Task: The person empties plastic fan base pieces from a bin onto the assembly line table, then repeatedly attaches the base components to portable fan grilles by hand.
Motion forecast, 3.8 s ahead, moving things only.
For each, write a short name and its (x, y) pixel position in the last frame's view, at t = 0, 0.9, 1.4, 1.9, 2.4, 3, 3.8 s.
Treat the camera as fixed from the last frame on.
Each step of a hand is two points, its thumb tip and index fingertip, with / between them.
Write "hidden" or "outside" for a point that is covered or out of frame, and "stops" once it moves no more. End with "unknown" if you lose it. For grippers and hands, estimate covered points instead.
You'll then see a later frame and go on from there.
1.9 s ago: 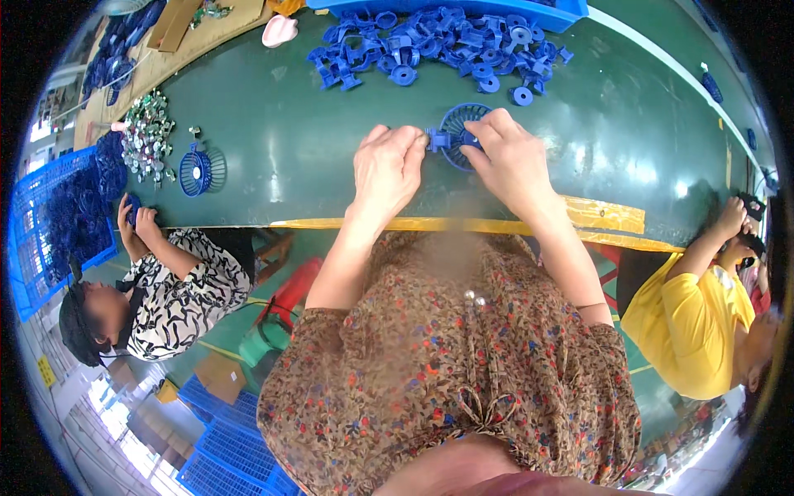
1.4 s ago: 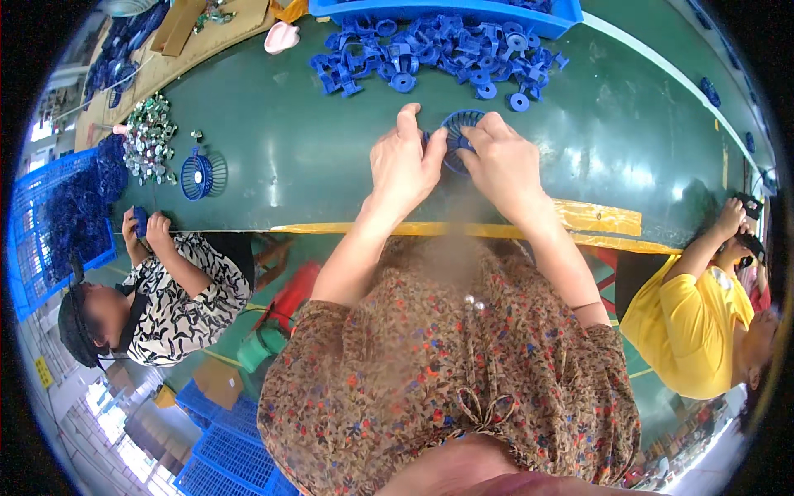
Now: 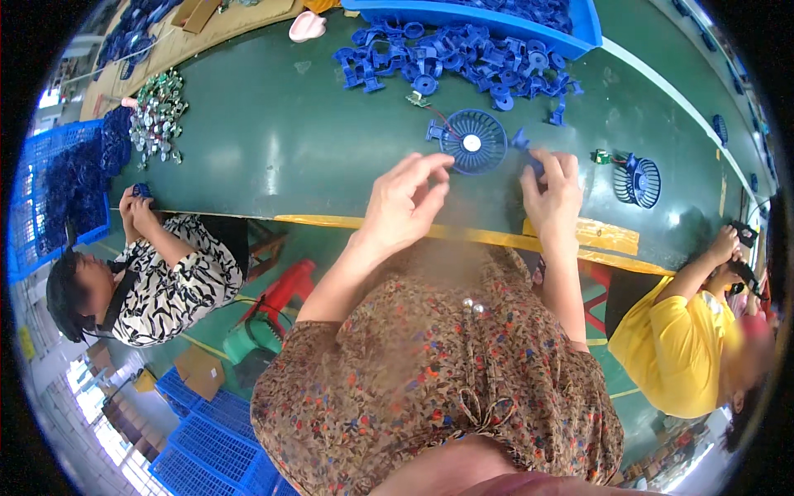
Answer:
blue fan grille with motor: (473, 141) (460, 140) (485, 161) (485, 162) (505, 173) (655, 189) (655, 189)
blue fan grille with motor: hidden (215, 158) (215, 158) (215, 158) (215, 158) (221, 153) (418, 150)
blue plastic fan base piece: (528, 151) (529, 167) (481, 158) (476, 161) (492, 166) (657, 180) (657, 180)
blue plastic fan base piece: (558, 109) (558, 109) (558, 109) (558, 109) (558, 109) (558, 109) (547, 169)
left hand: (442, 191)/(451, 155) (415, 139)/(409, 123) (437, 157)/(437, 155) (456, 147)/(443, 144) (436, 137)/(427, 117) (234, 151)/(221, 150) (375, 168)/(400, 133)
right hand: (526, 168)/(534, 155) (527, 181)/(540, 162) (486, 170)/(497, 152) (479, 174)/(484, 155) (488, 202)/(504, 166) (561, 120)/(576, 120) (539, 169)/(546, 145)

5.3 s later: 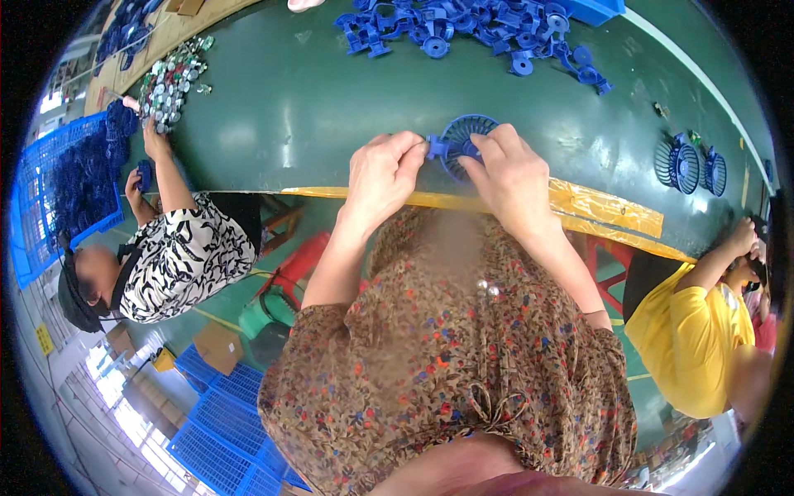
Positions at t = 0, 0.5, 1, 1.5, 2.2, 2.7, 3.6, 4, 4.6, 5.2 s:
blue fan grille with motor: (470, 146) (472, 145) (475, 142) (575, 154) (658, 160) stops
blue fan grille with motor: hidden hidden hidden hidden hidden hidden (124, 185) (124, 185) (124, 185) (249, 108)
blue plastic fan base piece: (454, 148) (453, 145) (458, 143) (569, 152) (661, 150) stops
blue plastic fan base piece: hidden hidden hidden (591, 79) (579, 62) (581, 78) (491, 112) (493, 110) (500, 113) (504, 110)
left hand: (420, 147)/(418, 146) (447, 138)/(421, 108) (450, 138)/(428, 111) (403, 114)/(392, 94) (410, 111)/(406, 100) (411, 110)/(407, 99) (411, 105)/(406, 100) (411, 106)/(406, 99) (319, 101)/(318, 94) (256, 121)/(256, 121)
right hand: (468, 162)/(477, 140) (468, 160)/(481, 151) (478, 156)/(484, 147) (560, 173)/(587, 149) (570, 83)/(571, 68) (576, 95)/(583, 77) (498, 126)/(492, 106) (500, 119)/(499, 104) (502, 116)/(505, 100) (505, 117)/(510, 99)

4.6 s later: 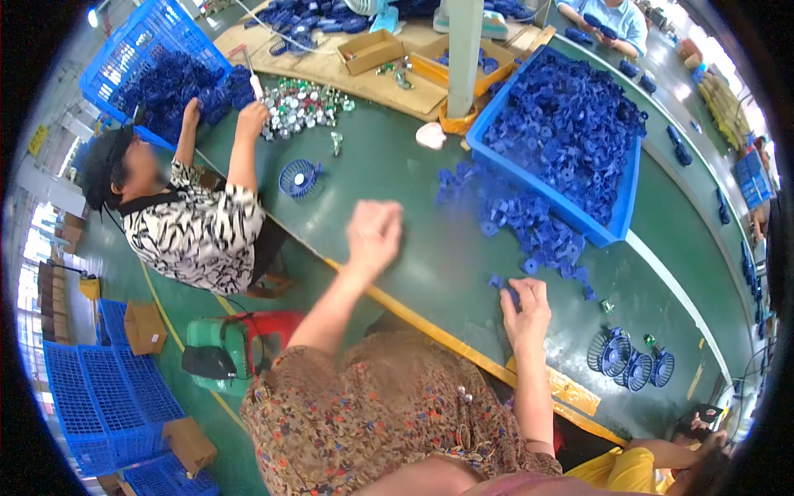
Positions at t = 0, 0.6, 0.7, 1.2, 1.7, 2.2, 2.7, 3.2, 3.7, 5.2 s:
blue fan grille with motor: (298, 179) (346, 182) (381, 197) (491, 277) (498, 291) (497, 293) (494, 295) (493, 296) (491, 296) (639, 359)
blue plastic fan base piece: (506, 290) (510, 289) (510, 290) (528, 310) (525, 308) (483, 289) (481, 295) (483, 295) (483, 293) (642, 354)
left hand: (394, 216)/(398, 210) (335, 193)/(332, 192) (381, 223)/(382, 217) (455, 269)/(469, 248) (460, 276)/(455, 272) (464, 280)/(460, 279) (460, 279)/(458, 279) (482, 277)/(469, 260) (481, 279)/(477, 253) (456, 258)/(462, 248)
right hand: (506, 293)/(514, 282) (507, 295)/(517, 283) (508, 294)/(518, 284) (527, 319)/(543, 309) (524, 316)/(543, 307) (491, 302)/(503, 291) (491, 306)/(503, 294) (491, 303)/(498, 299) (493, 301)/(499, 294) (564, 286)/(576, 281)

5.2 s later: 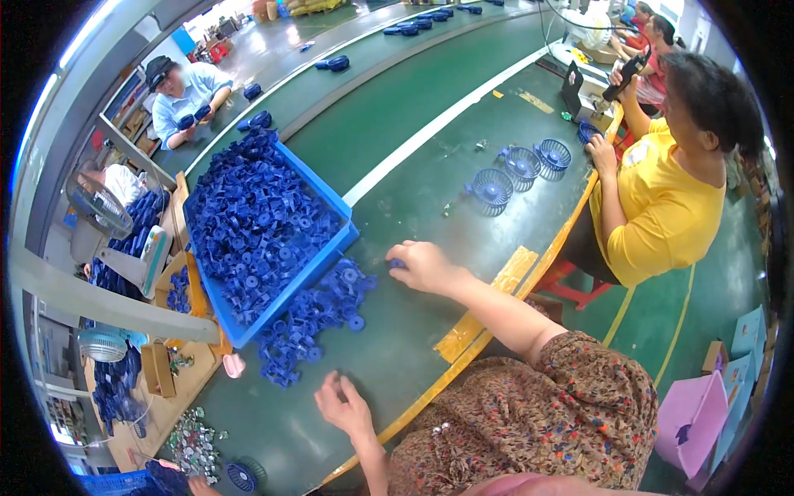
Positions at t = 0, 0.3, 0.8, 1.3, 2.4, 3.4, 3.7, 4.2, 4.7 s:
blue fan grille with motor: (244, 475) (244, 475) (244, 475) (244, 475) (249, 461) (347, 379) (371, 367) (377, 364) (379, 363)
blue plastic fan base piece: (397, 264) (408, 255) (406, 254) (412, 252) (436, 252) (426, 255) (401, 297) (374, 371) (375, 367)
left hand: (344, 380)/(336, 373) (344, 379)/(337, 373) (346, 378)/(338, 371) (348, 385)/(339, 377) (269, 450)/(263, 453) (339, 390)/(335, 388) (363, 384)/(361, 382) (364, 382)/(365, 379) (367, 365)/(349, 362)
right hand: (395, 275)/(393, 259) (398, 252)/(405, 240) (396, 249)/(402, 237) (413, 248)/(413, 238) (442, 247)/(440, 236) (436, 253)/(434, 237) (415, 297)/(413, 276) (396, 363)/(384, 351) (393, 363)/(386, 351)

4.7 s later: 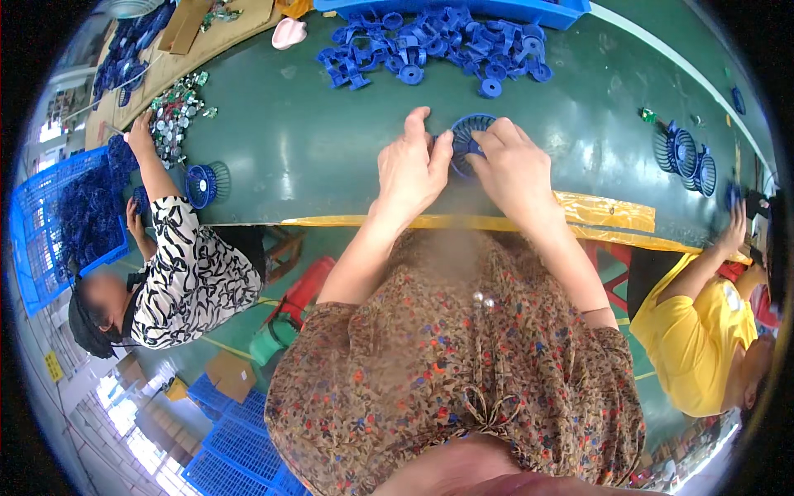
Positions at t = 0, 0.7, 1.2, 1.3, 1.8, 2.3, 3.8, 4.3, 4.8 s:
blue fan grille with motor: (476, 146) (638, 143) stops
blue fan grille with motor: (206, 185) (206, 185) (237, 155) (272, 145) (402, 144) (418, 146) (455, 159) (455, 158) (630, 135)
blue plastic fan base piece: hidden (536, 70) (523, 65) (536, 69) (569, 142) (594, 138) (443, 161) (442, 160) (625, 126)
left hand: (449, 135)/(429, 116) (219, 154)/(191, 165) (260, 166)/(251, 162) (310, 154)/(299, 145) (396, 172)/(397, 121) (380, 155)/(374, 149) (433, 153)/(404, 127) (435, 154)/(413, 135) (369, 141)/(356, 121)
right hand: (473, 158)/(479, 141) (590, 123)/(597, 112) (526, 77)/(520, 58) (542, 90)/(539, 67) (552, 143)/(569, 116) (590, 144)/(604, 132) (461, 168)/(464, 158) (454, 174)/(461, 154) (621, 142)/(639, 138)

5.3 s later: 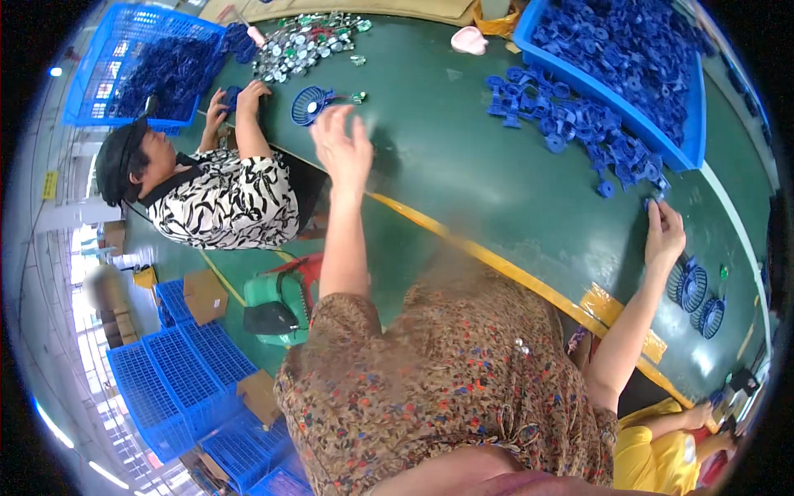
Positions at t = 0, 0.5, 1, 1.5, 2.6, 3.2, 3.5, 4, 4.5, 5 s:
blue fan grille with motor: (311, 107) (346, 108) (527, 191) (513, 197) (534, 225) (534, 224) (535, 228) (529, 225) (531, 223) (671, 268)
blue plastic fan base piece: (654, 201) (611, 231) (616, 239) (616, 237) (525, 217) (521, 217) (517, 226) (514, 224) (517, 220) (669, 257)
left hand: (357, 121)/(351, 108) (326, 115)/(320, 113) (516, 241)/(529, 211) (473, 174)/(507, 150) (479, 210)/(490, 203) (484, 221)/(479, 215) (485, 219)/(482, 216) (496, 212)/(481, 216) (509, 212)/(496, 182) (356, 101)/(331, 95)
right hand: (652, 204)/(659, 203) (614, 242)/(616, 231) (612, 243)/(624, 231) (613, 243)/(625, 232) (530, 230)/(543, 214) (528, 232)/(541, 218) (526, 238)/(536, 221) (528, 235)/(534, 231) (514, 236)/(529, 217) (654, 274)/(670, 273)

